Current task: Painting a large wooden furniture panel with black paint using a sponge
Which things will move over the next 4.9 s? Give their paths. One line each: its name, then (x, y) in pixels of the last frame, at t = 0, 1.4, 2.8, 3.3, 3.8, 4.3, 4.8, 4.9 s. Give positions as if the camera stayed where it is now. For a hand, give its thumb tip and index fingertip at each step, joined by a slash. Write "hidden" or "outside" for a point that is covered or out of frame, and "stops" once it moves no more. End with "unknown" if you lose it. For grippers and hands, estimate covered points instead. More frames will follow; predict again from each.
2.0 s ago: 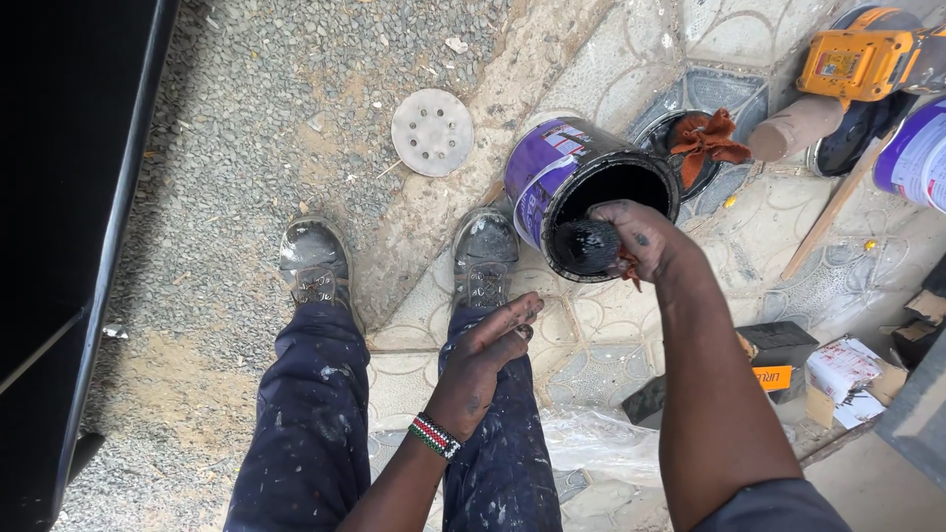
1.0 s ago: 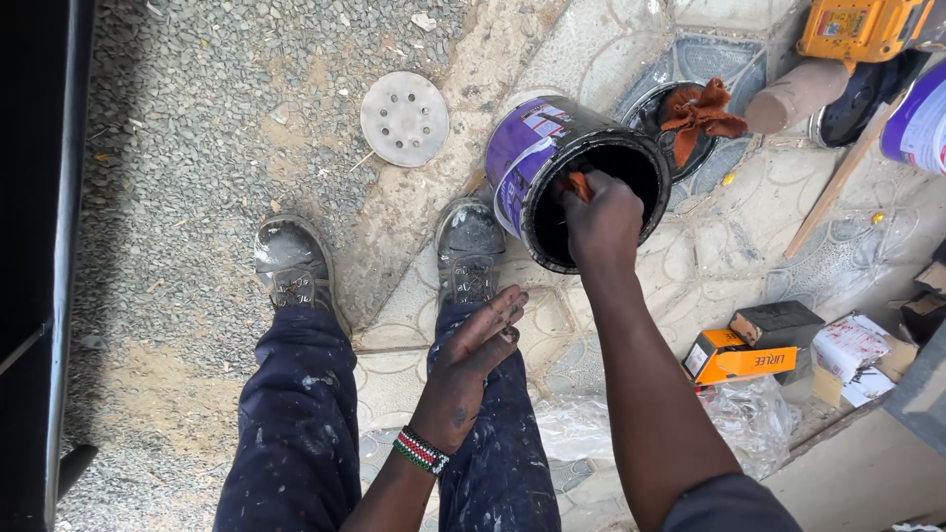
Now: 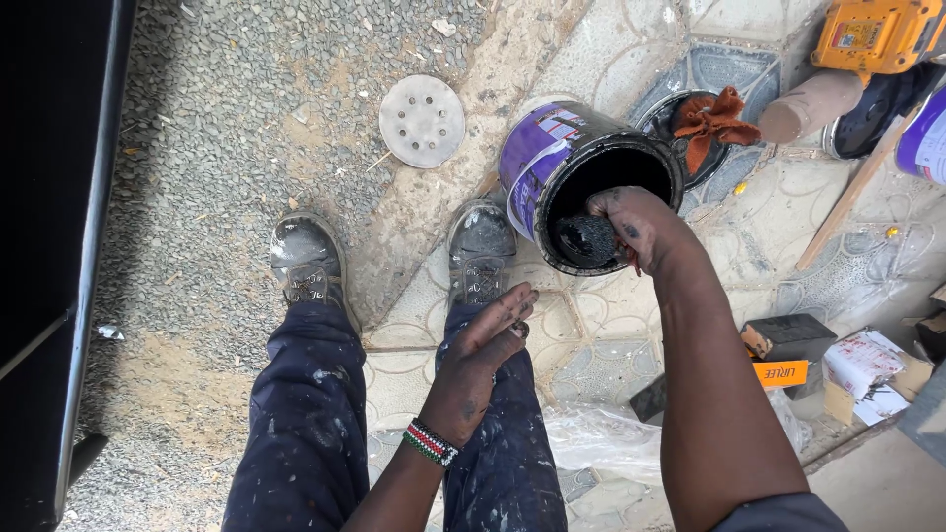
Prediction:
paint-soaked sponge pad wrapped in orange cloth: (588, 239) hidden outside hidden hidden outside outside outside

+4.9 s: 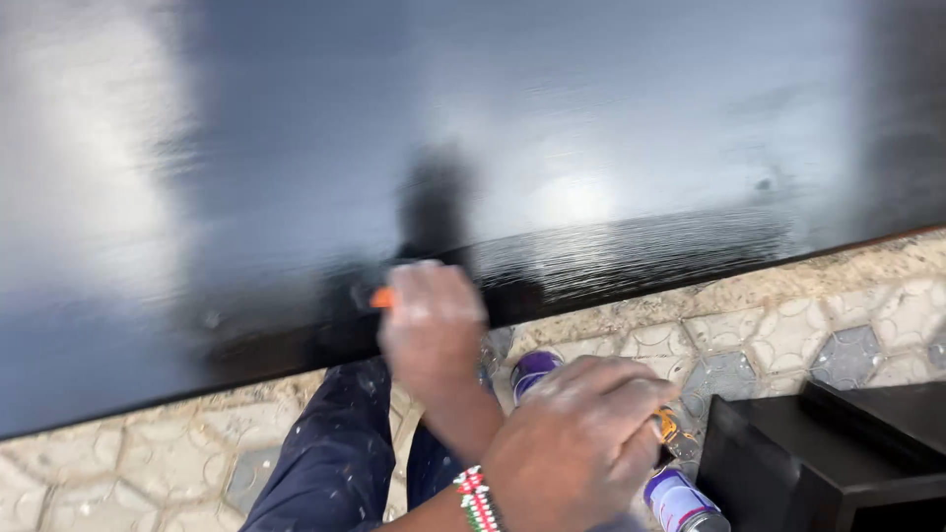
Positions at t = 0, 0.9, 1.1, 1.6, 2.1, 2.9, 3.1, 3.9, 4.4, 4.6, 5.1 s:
paint-soaked sponge pad wrapped in orange cloth: (387, 290) (573, 414) (548, 408) (534, 391) (535, 401) (516, 417) (521, 424) (524, 405) (544, 406) (533, 393) (527, 404)
left hand: (648, 423)/(671, 390) (538, 433)/(546, 414) (534, 446)/(544, 421) (562, 418)/(549, 391) (552, 408)/(543, 388) (541, 417)/(532, 401) (542, 419)/(535, 403) (544, 416)/(537, 402) (547, 428)/(540, 411) stops
right hand: (480, 276)/(477, 273) (584, 416)/(588, 416) (546, 413)/(546, 426) (533, 392)/(532, 390) (538, 404)/(541, 399) (524, 406)/(520, 404) (526, 417)/(522, 418) (530, 407)/(528, 406) (538, 407)/(537, 405) (531, 396)/(532, 394) (535, 403)/(535, 405)

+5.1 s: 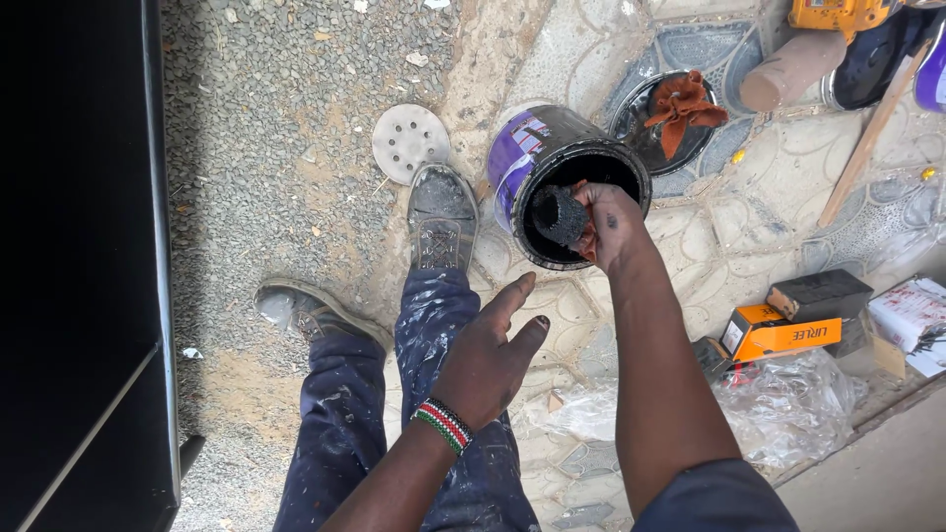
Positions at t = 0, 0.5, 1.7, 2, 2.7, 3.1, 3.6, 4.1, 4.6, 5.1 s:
paint-soaked sponge pad wrapped in orange cloth: (563, 217) (568, 233) hidden outside hidden outside outside outside hidden hidden
left hand: (541, 320)/(533, 276) (520, 340)/(519, 293) unknown
right hand: (574, 204)/(578, 205) (563, 218)/(564, 221) unknown

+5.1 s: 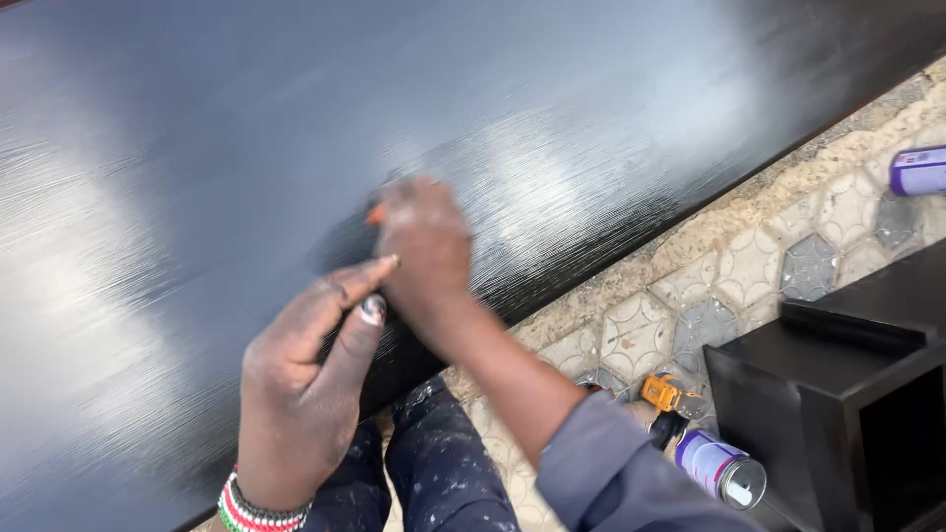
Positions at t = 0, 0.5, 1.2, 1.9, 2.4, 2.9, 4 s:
paint-soaked sponge pad wrapped in orange cloth: (387, 210) (741, 170) (551, 436) (529, 411) (529, 426) (543, 418) (541, 415)
left hand: (374, 303)/(388, 264) (548, 365)/(563, 343) (528, 462)/(530, 443) (559, 437)/(542, 417) (549, 450)/(537, 427) (553, 451)/(543, 428) (545, 458)/(536, 439)
right hand: (391, 216)/(390, 213) (733, 165)/(749, 159) (551, 438)/(548, 440) (529, 413)/(529, 411) (536, 427)/(538, 422) (545, 419)/(543, 420) (544, 418)/(546, 419)

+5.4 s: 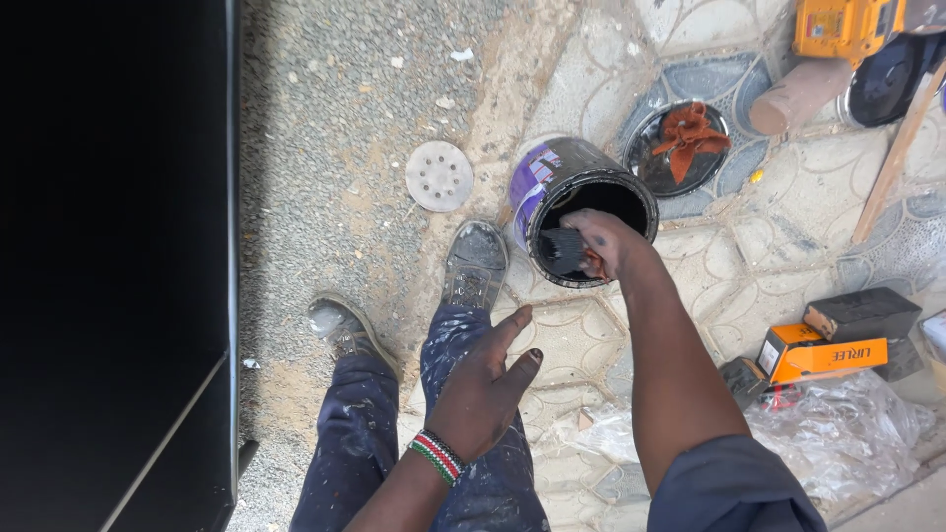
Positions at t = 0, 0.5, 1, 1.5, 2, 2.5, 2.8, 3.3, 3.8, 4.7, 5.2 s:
paint-soaked sponge pad wrapped in orange cloth: (566, 251) (588, 283) hidden outside hidden hidden outside outside outside hidden outside
left hand: (534, 354)/(528, 311) outside/(424, 448) unknown
right hand: (568, 233)/(579, 238) (602, 250)/(576, 225) unknown

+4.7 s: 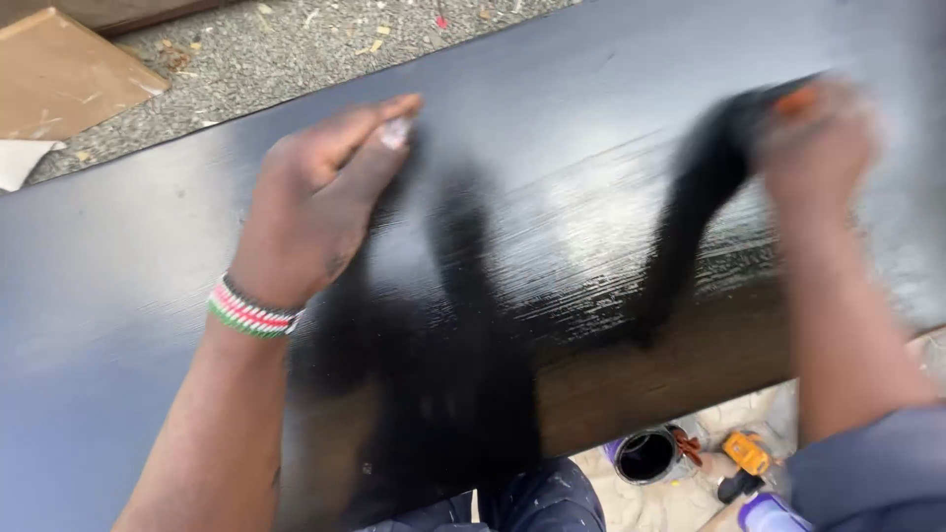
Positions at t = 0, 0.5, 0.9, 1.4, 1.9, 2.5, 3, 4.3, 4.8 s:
paint-soaked sponge pad wrapped in orange cloth: (779, 111) (370, 296) (705, 454) (631, 462) (605, 428) (611, 444) (616, 457) (610, 429) (611, 443)
left hand: (398, 128)/(417, 104) (444, 251)/(460, 210) (690, 511)/(690, 485) (645, 480)/(642, 471) (615, 457)/(605, 445) (615, 453)/(605, 440) (612, 459)/(601, 446) (620, 469)/(611, 454) (615, 469)/(606, 455)
right hand: (737, 135)/(743, 123) (365, 295)/(378, 294) (695, 442)/(713, 440) (636, 462)/(634, 464) (604, 429)/(604, 431) (613, 444)/(616, 437) (619, 453)/(618, 447) (607, 433)/(609, 430) (619, 439)/(621, 444)

